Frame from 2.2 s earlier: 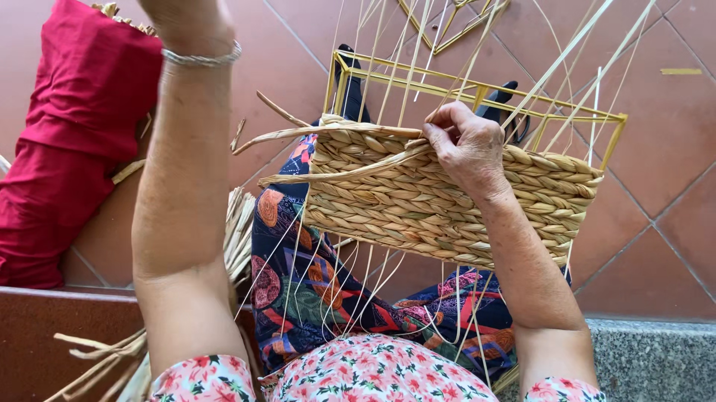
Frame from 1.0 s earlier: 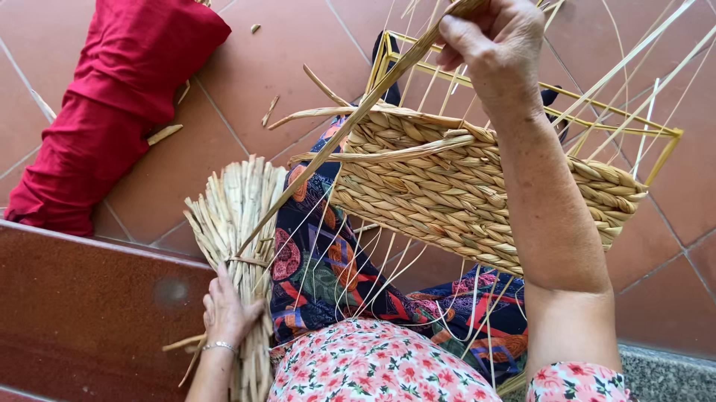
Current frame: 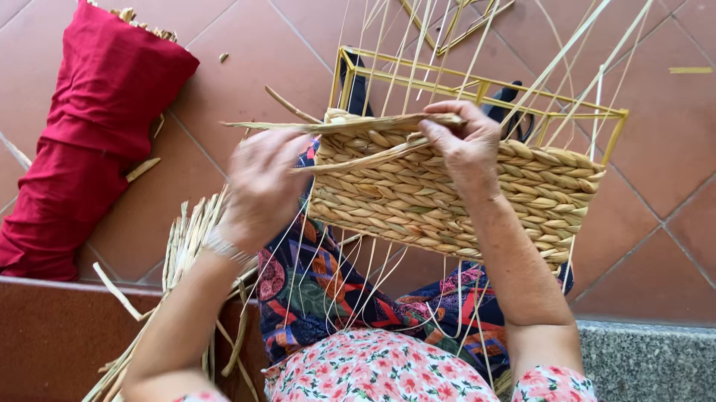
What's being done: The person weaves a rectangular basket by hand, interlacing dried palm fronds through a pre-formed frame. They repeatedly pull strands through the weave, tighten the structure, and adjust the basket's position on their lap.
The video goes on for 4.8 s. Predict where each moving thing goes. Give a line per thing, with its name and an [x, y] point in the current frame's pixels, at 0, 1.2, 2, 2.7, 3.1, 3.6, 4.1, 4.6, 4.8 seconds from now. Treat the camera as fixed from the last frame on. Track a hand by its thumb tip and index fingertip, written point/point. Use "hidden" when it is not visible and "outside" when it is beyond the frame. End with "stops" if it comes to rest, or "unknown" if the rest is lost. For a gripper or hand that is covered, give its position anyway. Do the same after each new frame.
woven basket with yellow wire frame: [453, 184] [462, 175] [463, 174] [465, 178] [464, 174] [458, 178] [455, 184] [464, 178] [461, 179]
long dried palm strand: [341, 125] [313, 117] [254, 33] [284, 76] [278, 109] [299, 124] [318, 73] [308, 73] [204, 132]
left hand: [300, 176]/[297, 141] [420, 125]/[414, 121] [378, 120]/[386, 110] [392, 131]/[405, 123] [358, 123]/[356, 113] [341, 156]/[339, 144] [380, 121]/[378, 123] [341, 108]/[373, 122] [354, 108]/[348, 63]
right hand: [425, 124]/[430, 110] [431, 122]/[439, 120] [421, 122]/[423, 111] [416, 119]/[416, 112] [412, 106]/[417, 110] [400, 121]/[393, 105] [406, 124]/[400, 119] [396, 114]/[397, 106] [391, 120]/[391, 117]

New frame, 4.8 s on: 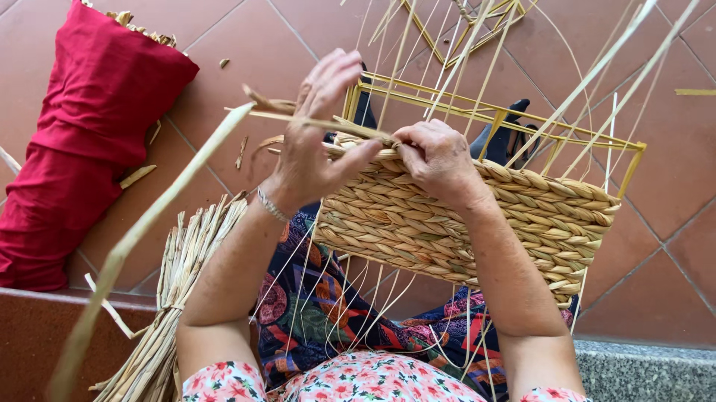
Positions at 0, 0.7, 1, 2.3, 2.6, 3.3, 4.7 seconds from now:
long dried palm strand: [207, 151] [278, 123] [263, 73] [240, 146] [265, 124] [255, 74] [216, 124]
left hand: [363, 134]/[358, 89] [348, 153]/[344, 145] [343, 117]/[343, 101] [329, 129]/[320, 130] [338, 156]/[333, 144] [377, 106]/[372, 103] [330, 118]/[327, 110]
right hand: [397, 142]/[398, 138] [395, 127]/[392, 114] [387, 139]/[386, 127] [387, 120]/[394, 120] [381, 127]/[375, 114] [386, 132]/[381, 128] [358, 130]/[358, 118]

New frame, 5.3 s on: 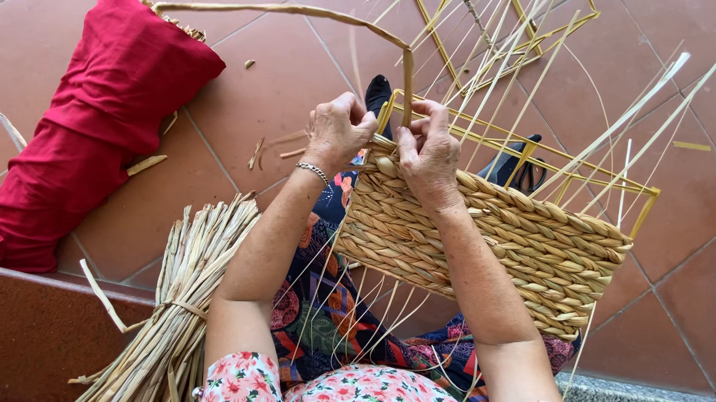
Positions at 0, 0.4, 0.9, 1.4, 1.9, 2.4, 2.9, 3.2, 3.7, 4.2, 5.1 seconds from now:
woven basket with yellow wire frame: [486, 226] [486, 228] [482, 225] [476, 220] [478, 222] [485, 228] [493, 226] [488, 219] [485, 214] [484, 211] [469, 211]
long dried palm strand: [319, 13] [340, 36] [407, 103] [358, 90] [328, 95] [254, 114] [440, 156] [442, 154] [445, 158] [450, 159] [435, 205]
left hand: [368, 114]/[362, 114] [373, 125]/[380, 120] [343, 96]/[358, 89] [318, 91]/[326, 97] [301, 98]/[309, 109] [255, 104]/[263, 106] [477, 197]/[500, 195] [372, 152]/[358, 153] [380, 129]/[372, 125] [367, 113]/[359, 110] [374, 105]/[386, 115]
right hand: [404, 127]/[416, 104] [378, 134]/[388, 134] [387, 136]/[394, 124] [425, 153]/[424, 146] [416, 161]/[416, 154] [421, 164]/[420, 159] [440, 128]/[423, 133] [439, 148]/[435, 148] [437, 153]/[433, 152] [441, 154]/[436, 154] [398, 121]/[395, 100]

